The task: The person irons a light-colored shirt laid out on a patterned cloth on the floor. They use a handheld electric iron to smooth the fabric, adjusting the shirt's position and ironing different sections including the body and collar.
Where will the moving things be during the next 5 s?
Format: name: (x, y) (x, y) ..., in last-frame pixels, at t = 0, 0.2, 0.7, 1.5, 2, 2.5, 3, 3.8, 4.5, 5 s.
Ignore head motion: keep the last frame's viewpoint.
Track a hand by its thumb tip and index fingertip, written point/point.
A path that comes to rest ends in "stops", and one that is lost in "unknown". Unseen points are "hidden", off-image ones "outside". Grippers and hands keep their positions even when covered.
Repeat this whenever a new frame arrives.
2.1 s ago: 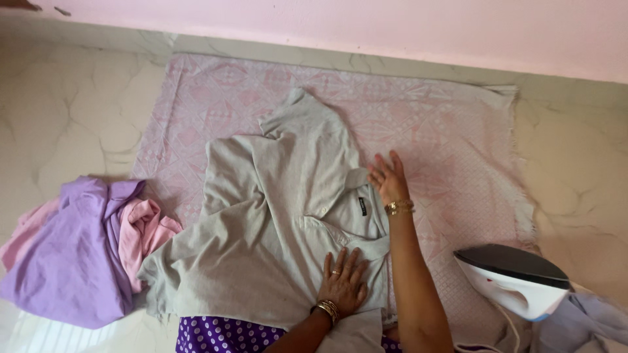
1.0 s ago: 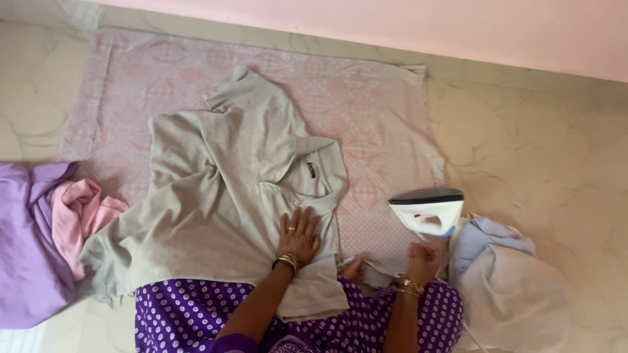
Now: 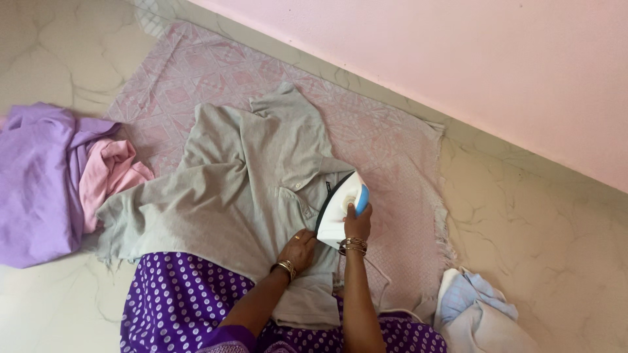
white and blue electric iron: (341, 208) (341, 207) (345, 200) (350, 214) (343, 185) (353, 209) (352, 204) (340, 179) (355, 204) (351, 205)
right hand: (351, 204)/(364, 203) (349, 202)/(366, 196) (352, 196)/(362, 180) (357, 209)/(368, 193) (350, 177)/(361, 163) (360, 201)/(375, 190) (357, 193)/(370, 180) (347, 173)/(358, 156) (364, 196)/(380, 185) (357, 199)/(372, 184)

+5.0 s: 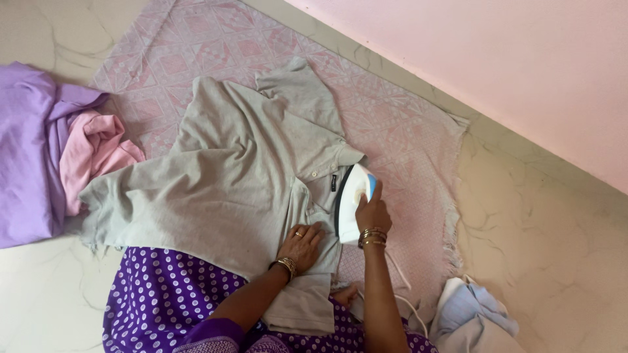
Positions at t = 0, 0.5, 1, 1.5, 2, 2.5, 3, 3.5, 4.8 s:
white and blue electric iron: (354, 202) (359, 194) (350, 215) (354, 208) (355, 221) (349, 219) (358, 202) (354, 187) (357, 195)
right hand: (361, 197)/(380, 182) (365, 183)/(385, 169) (359, 205)/(382, 195) (364, 205)/(387, 195) (370, 210)/(393, 209) (362, 204)/(388, 203) (364, 191)/(381, 174) (360, 175)/(376, 158) (364, 185)/(379, 168)

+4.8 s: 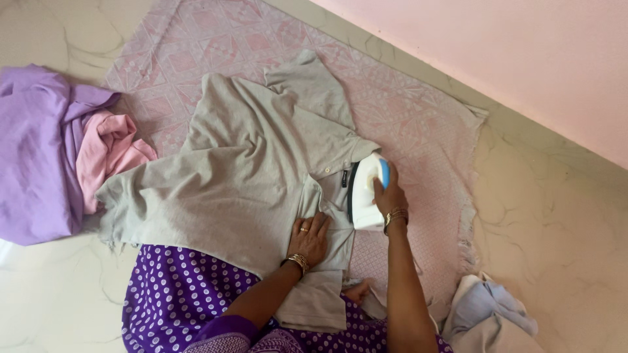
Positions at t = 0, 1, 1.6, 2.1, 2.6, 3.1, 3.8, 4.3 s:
white and blue electric iron: (368, 191) (358, 220) (369, 213) (350, 219) (349, 192) (347, 195) (365, 198) (370, 193)
left hand: (323, 238)/(327, 218) (325, 243)/(328, 227) (321, 245)/(324, 230) stops
right hand: (375, 180)/(391, 164) (369, 209)/(390, 200) (383, 201)/(404, 192) (357, 216)/(377, 199) (357, 180)/(380, 168) (353, 187)/(374, 174) (375, 183)/(393, 173) (378, 178)/(395, 164)

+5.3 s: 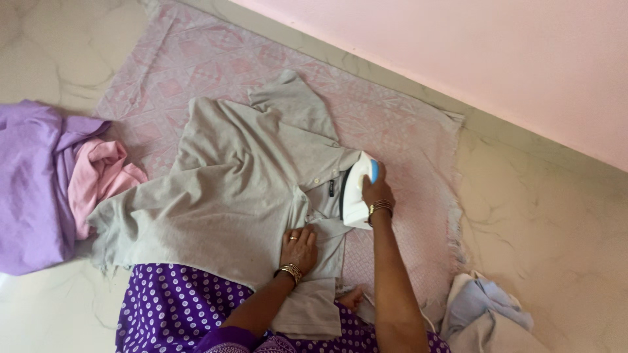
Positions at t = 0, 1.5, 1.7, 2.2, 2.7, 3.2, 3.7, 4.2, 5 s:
light grey polo shirt: (237, 198) (237, 198) (237, 198) (237, 198) (237, 198) (239, 197) (239, 213) (309, 220) (286, 191)
white and blue electric iron: (359, 189) (447, 289) (444, 294) (453, 299) stops
left hand: (313, 246)/(314, 235) (308, 262)/(313, 242) (309, 261)/(314, 242) (311, 262)/(316, 245) (313, 262)/(314, 248) (308, 244)/(308, 235) (318, 313)/(317, 307) (249, 285)/(256, 269) (180, 215)/(176, 197)
right hand: (365, 176)/(382, 161) (415, 280)/(442, 287) (412, 281)/(430, 284) (423, 300)/(448, 311) (325, 264)/(340, 254) (326, 253)/(323, 241) (323, 205)/(325, 197) (502, 223)/(539, 195) (490, 132)/(482, 115)

